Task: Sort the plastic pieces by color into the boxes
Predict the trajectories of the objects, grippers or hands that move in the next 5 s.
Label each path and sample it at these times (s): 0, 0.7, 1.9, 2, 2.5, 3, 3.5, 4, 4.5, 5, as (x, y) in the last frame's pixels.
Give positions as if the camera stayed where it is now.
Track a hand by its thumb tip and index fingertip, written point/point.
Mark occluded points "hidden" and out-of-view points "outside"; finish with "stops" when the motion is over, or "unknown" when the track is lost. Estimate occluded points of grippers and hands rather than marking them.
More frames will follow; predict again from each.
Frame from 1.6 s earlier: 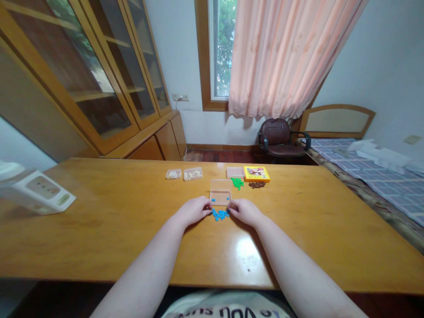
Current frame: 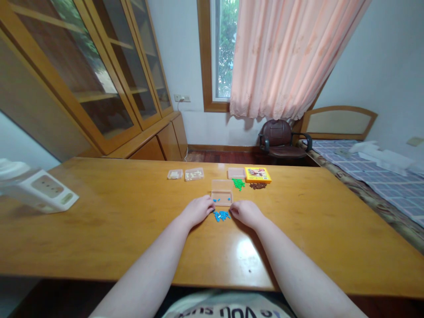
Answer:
left hand: (213, 209)/(213, 210) (215, 200)/(217, 200) (212, 211)/(213, 212) (213, 212)/(214, 212) (214, 209)/(213, 210) (214, 205)/(216, 205) (214, 204)/(215, 205) (221, 212)/(221, 212) (219, 212)/(219, 213) (216, 202)/(218, 201)
right hand: (232, 210)/(233, 213) (232, 206)/(229, 205) (233, 201)/(231, 198) (230, 206)/(228, 205) (230, 212)/(228, 212) (232, 200)/(230, 196) (227, 211)/(226, 212) (229, 205)/(228, 206) (229, 211)/(227, 212) (230, 215)/(227, 215)

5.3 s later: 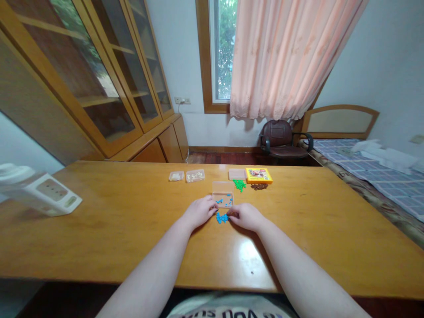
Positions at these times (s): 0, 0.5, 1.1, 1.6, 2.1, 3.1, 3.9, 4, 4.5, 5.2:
right hand: (231, 217)/(228, 216) (232, 213)/(232, 215) (235, 215)/(232, 217) (236, 212)/(237, 215) (233, 210)/(234, 212) (231, 216)/(231, 218) (231, 217)/(229, 217) (231, 216)/(231, 219) (231, 205)/(229, 204) (230, 218)/(223, 217)

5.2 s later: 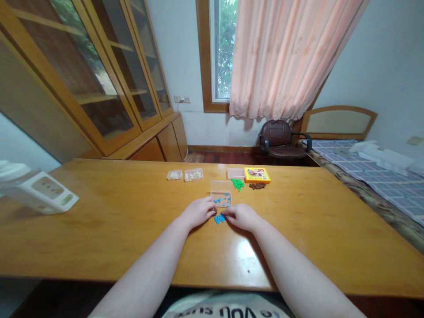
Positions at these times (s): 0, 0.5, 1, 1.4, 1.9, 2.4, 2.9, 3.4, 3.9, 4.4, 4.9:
left hand: (215, 211)/(216, 212) (214, 213)/(213, 213) (212, 202)/(214, 201) (214, 214)/(215, 216) (215, 217)/(215, 219) (214, 210)/(215, 211) (216, 213)/(219, 213) (215, 207)/(216, 208) (217, 211)/(222, 210) (217, 214)/(217, 216) (216, 204)/(218, 203)
right hand: (228, 217)/(221, 216) (228, 215)/(225, 214) (230, 214)/(227, 215) (230, 215)/(229, 216) (229, 209)/(229, 209) (227, 216)/(221, 213) (229, 214)/(226, 216) (228, 215)/(226, 215) (229, 203)/(226, 200) (226, 220)/(223, 220) (227, 218)/(225, 219)

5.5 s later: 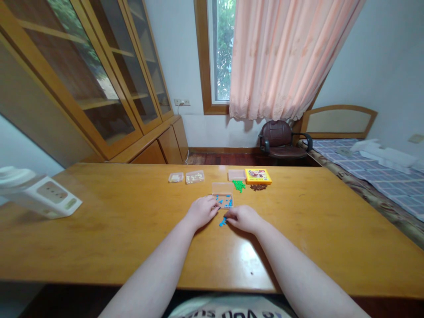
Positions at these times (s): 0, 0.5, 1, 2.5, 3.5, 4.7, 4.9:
left hand: (218, 207)/(217, 208) (221, 219)/(222, 220) (220, 217)/(222, 218) (216, 203)/(218, 202) (216, 217)/(214, 218) stops

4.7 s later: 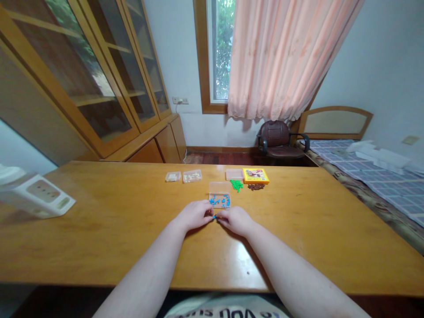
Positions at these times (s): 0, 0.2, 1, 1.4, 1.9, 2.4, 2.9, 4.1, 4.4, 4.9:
clear plastic hinged box: (220, 201) (220, 201) (220, 201) (220, 201) (219, 199) (220, 199) (221, 199) (215, 188) (211, 177) (210, 174)
small blue plastic piece: hidden (216, 219) (216, 216) (214, 200) hidden hidden hidden hidden hidden hidden
left hand: (212, 218)/(211, 216) (212, 217)/(212, 217) (215, 217)/(215, 217) (212, 200)/(213, 196) (216, 210)/(204, 182) (215, 209)/(205, 181) (215, 210)/(218, 198) (220, 205)/(220, 190) (216, 187)/(214, 176) (237, 185)/(238, 173)
right hand: (219, 221)/(217, 221) (220, 219)/(222, 222) (227, 204)/(226, 202) (228, 205)/(226, 202) (229, 204)/(233, 186) (227, 207)/(231, 185) (230, 205)/(229, 197) (236, 199)/(232, 196) (239, 198)/(236, 191) (249, 193)/(248, 185)

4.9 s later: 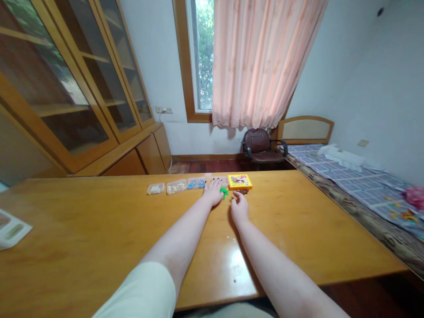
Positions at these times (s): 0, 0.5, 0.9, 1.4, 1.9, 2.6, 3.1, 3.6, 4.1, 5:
translucent pinkish plastic box: (220, 181) (220, 188) (213, 194) (206, 196) (205, 194) (206, 195) (205, 195) (205, 195) (208, 199) (211, 199)
pile of green plastic pieces: (225, 192) (224, 197) (218, 203) (216, 205) (211, 208) (210, 212) (206, 219) (206, 217) (211, 218) (211, 218)
left hand: (222, 193)/(223, 181) (224, 199)/(224, 188) (215, 206)/(216, 194) (206, 208)/(209, 194) (206, 204)/(207, 193) (206, 204)/(207, 195) (205, 201)/(208, 194) (205, 200)/(207, 193) (211, 208)/(214, 201) (208, 206)/(203, 192)
right hand: (234, 199)/(233, 192) (231, 199)/(233, 192) (221, 201)/(228, 191) (218, 205)/(221, 196) (210, 217)/(211, 204) (205, 221)/(205, 206) (203, 229)/(199, 214) (211, 215)/(206, 212) (221, 201)/(221, 192) (213, 206)/(219, 190)

